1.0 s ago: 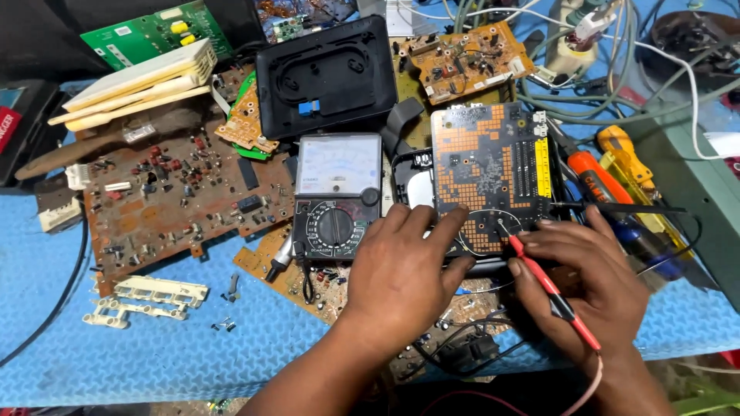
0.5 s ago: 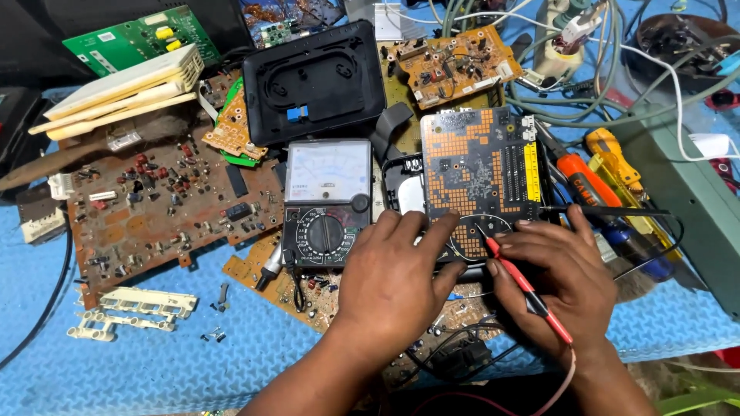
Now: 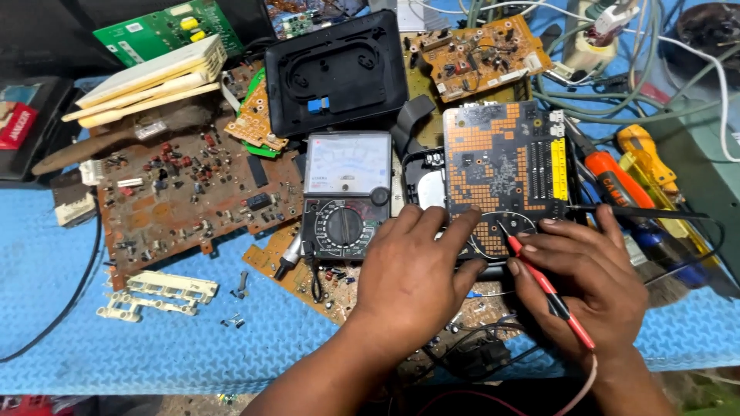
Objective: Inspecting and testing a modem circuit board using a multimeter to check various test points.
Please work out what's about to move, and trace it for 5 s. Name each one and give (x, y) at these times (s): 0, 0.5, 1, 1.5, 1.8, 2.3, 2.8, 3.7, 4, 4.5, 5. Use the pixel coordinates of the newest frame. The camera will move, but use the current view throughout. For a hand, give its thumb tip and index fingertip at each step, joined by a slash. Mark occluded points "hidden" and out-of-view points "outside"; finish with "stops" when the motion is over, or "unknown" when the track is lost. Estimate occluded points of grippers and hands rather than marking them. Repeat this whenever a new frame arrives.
right hand: (512, 261)/(526, 258) (514, 266)/(528, 258) (518, 263)/(532, 255) (527, 258)/(540, 248) stops

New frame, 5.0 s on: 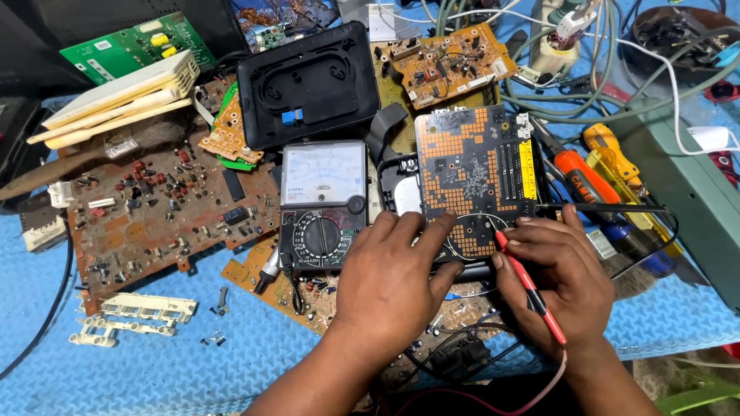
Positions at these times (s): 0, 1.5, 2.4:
red multimeter test probe: (531, 287) (498, 227) (495, 224)
right hand: (496, 255)/(513, 251) (468, 204)/(480, 193) (467, 201)/(478, 198)

